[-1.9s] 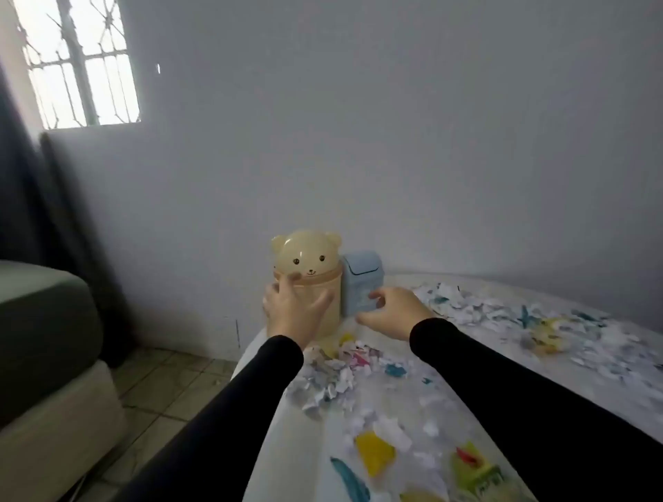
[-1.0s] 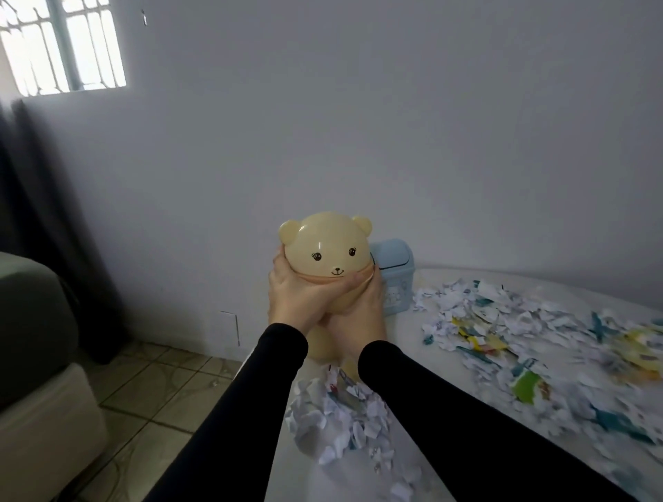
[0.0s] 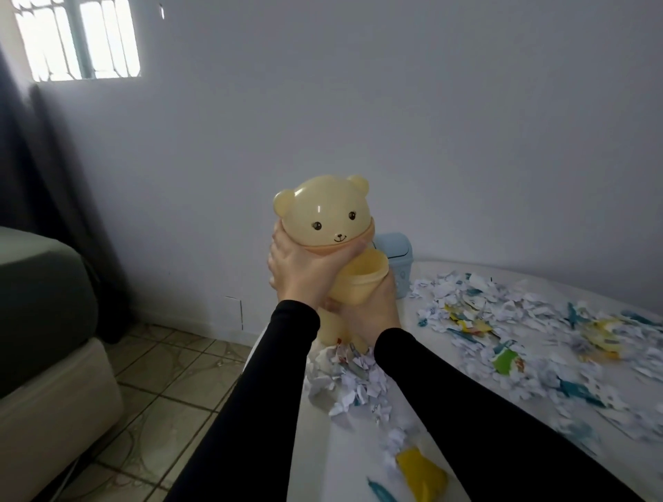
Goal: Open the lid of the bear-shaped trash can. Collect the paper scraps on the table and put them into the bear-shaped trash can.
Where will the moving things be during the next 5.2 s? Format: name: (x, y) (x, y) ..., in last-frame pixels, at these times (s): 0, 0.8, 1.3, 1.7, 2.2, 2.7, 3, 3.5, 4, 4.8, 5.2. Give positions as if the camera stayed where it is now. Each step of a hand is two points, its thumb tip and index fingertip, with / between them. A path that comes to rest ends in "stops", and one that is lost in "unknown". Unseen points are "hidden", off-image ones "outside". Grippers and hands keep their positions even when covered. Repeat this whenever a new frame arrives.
bear-head trash can lid: (325, 213) (262, 314) (278, 324) (284, 338) (281, 344) stops
bunch of paper scraps and yellow wrappers: (350, 381) (350, 381) (350, 381) (350, 381) (350, 381) (387, 367) (393, 375) (392, 375) (414, 402) (515, 483) (534, 467)
left hand: (367, 239)/(285, 213) (303, 331)/(217, 319) (319, 347)/(227, 329) (335, 367)/(223, 349) (352, 343)/(317, 311) (413, 385)/(368, 369) (411, 374)/(387, 369) (422, 384)/(394, 365) (425, 392)/(404, 356) outside/(464, 430) outside/(492, 434)
right hand: (310, 299)/(366, 260) (324, 304)/(387, 268) (325, 304)/(389, 267) (329, 316)/(387, 271) (378, 344)/(386, 356) (403, 367)/(387, 345) (413, 362)/(396, 357) (398, 354)/(398, 352) (427, 383)/(415, 362) outside/(554, 460) outside/(589, 462)

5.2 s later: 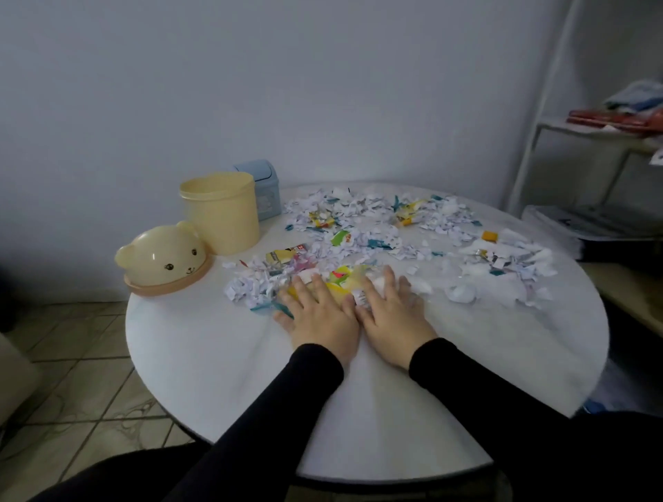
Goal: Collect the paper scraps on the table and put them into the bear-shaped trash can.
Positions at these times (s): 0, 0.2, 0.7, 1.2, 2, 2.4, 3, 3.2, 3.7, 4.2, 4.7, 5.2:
bunch of paper scraps and yellow wrappers: (331, 282) (344, 272) (343, 273) (321, 277) (299, 253) (300, 249) (309, 245) (311, 241) (314, 245) (312, 227) (293, 189) (292, 193)
left hand: (343, 293)/(311, 273) (343, 269)/(319, 253) (380, 289)/(353, 268) (295, 283)/(258, 272) (286, 242)/(253, 244) (297, 235)/(277, 226) (314, 249)/(299, 249) (316, 247)/(303, 246) (316, 247)/(300, 253) (294, 242)/(280, 251) (288, 201)/(276, 205) (306, 212)/(304, 227)
right hand: (357, 301)/(362, 272) (374, 273)/(385, 247) (396, 287)/(412, 264) (328, 298)/(355, 253) (310, 267)/(323, 225) (314, 264)/(323, 221) (318, 254)/(325, 242) (323, 248)/(326, 235) (318, 241)/(334, 250) (332, 231)/(337, 225) (323, 190)/(321, 198) (320, 182)/(324, 195)

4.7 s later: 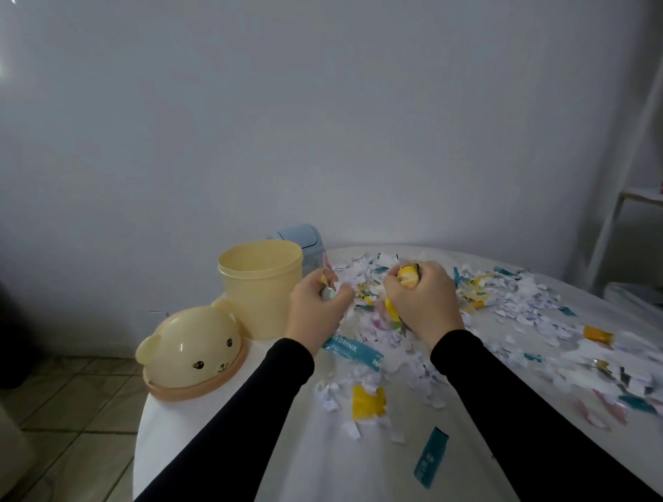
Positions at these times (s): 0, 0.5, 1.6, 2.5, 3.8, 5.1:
bunch of paper scraps and yellow wrappers: (378, 295) (381, 298) (265, 223) (270, 248) hidden hidden
bunch of white and pink paper scraps: (409, 367) (409, 367) (409, 367) (409, 367) (409, 367) (357, 357)
left hand: (347, 285)/(334, 293) (369, 301)/(365, 318) (256, 196)/(263, 209) (262, 224)/(267, 239) (258, 253)/(266, 248) (352, 349)/(329, 329)
right hand: (392, 275)/(390, 286) (389, 266)/(394, 283) (267, 200)/(267, 205) (266, 227)/(274, 243) (275, 245)/(263, 226) (346, 324)/(341, 321)

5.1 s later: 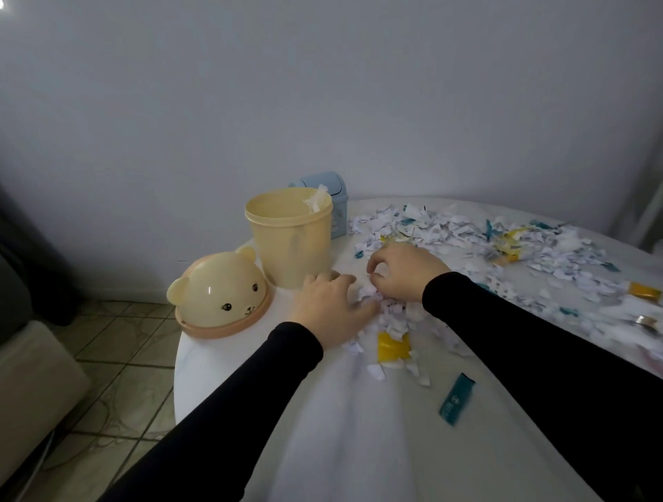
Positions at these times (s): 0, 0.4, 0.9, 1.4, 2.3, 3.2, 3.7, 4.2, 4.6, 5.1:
bunch of white and pink paper scraps: (383, 305) (407, 305) (428, 305) (469, 315) (464, 302) (430, 291) (430, 300) (429, 299) (430, 297) (407, 231)
left hand: (379, 297)/(354, 278) (422, 319)/(392, 291) (419, 324)/(397, 285) (478, 346)/(441, 289) (440, 312)/(441, 285) (387, 296)/(399, 276) (417, 301)/(398, 301) (394, 296)/(394, 301) (399, 293)/(400, 295) (383, 236)/(375, 238)
right hand: (372, 274)/(367, 271) (409, 288)/(401, 278) (430, 310)/(441, 277) (480, 307)/(503, 282) (437, 304)/(440, 272) (441, 298)/(435, 281) (442, 301)/(441, 290) (441, 299)/(449, 288) (460, 300)/(450, 293) (429, 232)/(419, 227)

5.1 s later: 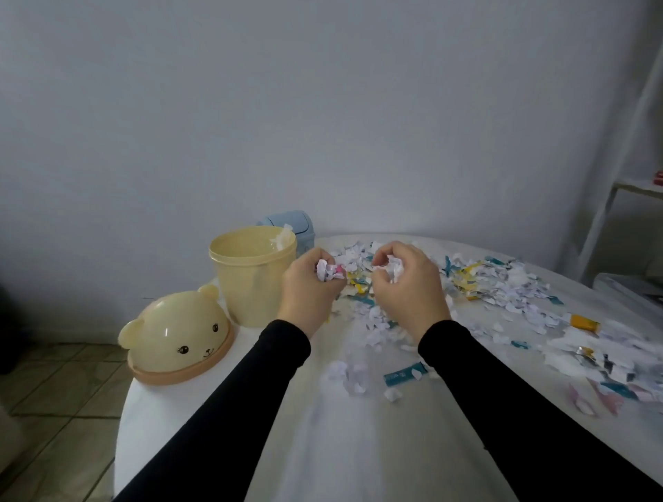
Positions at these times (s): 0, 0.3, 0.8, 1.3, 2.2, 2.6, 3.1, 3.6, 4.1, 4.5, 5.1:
bunch of white and pink paper scraps: (357, 271) (300, 203) (252, 207) (257, 219) hidden hidden hidden hidden hidden hidden hidden
bunch of white, red and teal paper scraps: (378, 336) (378, 336) (378, 336) (378, 336) (378, 336) (378, 336) (378, 336) (347, 319) (362, 334) (378, 335) (374, 324)
left hand: (341, 274)/(332, 276) (284, 210)/(278, 212) (242, 195)/(238, 199) (253, 189)/(250, 215) (243, 227)/(254, 231) (270, 222)/(268, 195) (238, 227)/(242, 219) (291, 228)/(288, 237) (357, 347)/(327, 345) (401, 378)/(344, 313) (383, 326)/(379, 324)
right hand: (383, 270)/(373, 266) (320, 201)/(309, 199) (257, 203)/(249, 210) (264, 203)/(256, 223) (264, 216)/(255, 212) (248, 193)/(245, 183) (254, 241)/(265, 205) (317, 285)/(314, 271) (350, 333)/(353, 327) (393, 345)/(418, 319) (379, 315)/(386, 293)

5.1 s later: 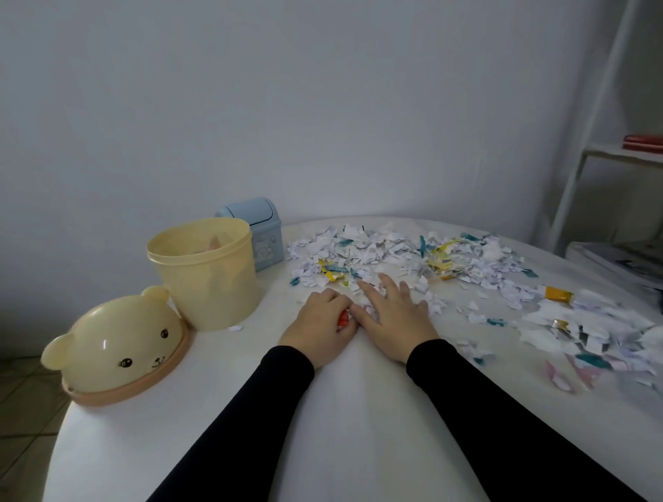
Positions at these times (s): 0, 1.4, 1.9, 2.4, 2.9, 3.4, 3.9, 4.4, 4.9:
bunch of white, red and teal paper scraps: (350, 313) (246, 213) (172, 188) (189, 209) (200, 231) (209, 247) stops
left hand: (356, 315)/(352, 314) (229, 195)/(222, 217) (172, 189)/(167, 202) (180, 198)/(192, 195) (166, 160)/(197, 199) (198, 195)/(214, 202) (195, 199)/(205, 205) (207, 200)/(213, 208) (256, 339)/(249, 338)
right hand: (352, 304)/(359, 279) (268, 210)/(280, 230) (182, 171)/(182, 192) (195, 194)/(198, 207) (190, 187)/(197, 206) (216, 211)/(202, 204) (200, 216)/(210, 227) (249, 232)/(249, 229) (288, 314)/(269, 307)

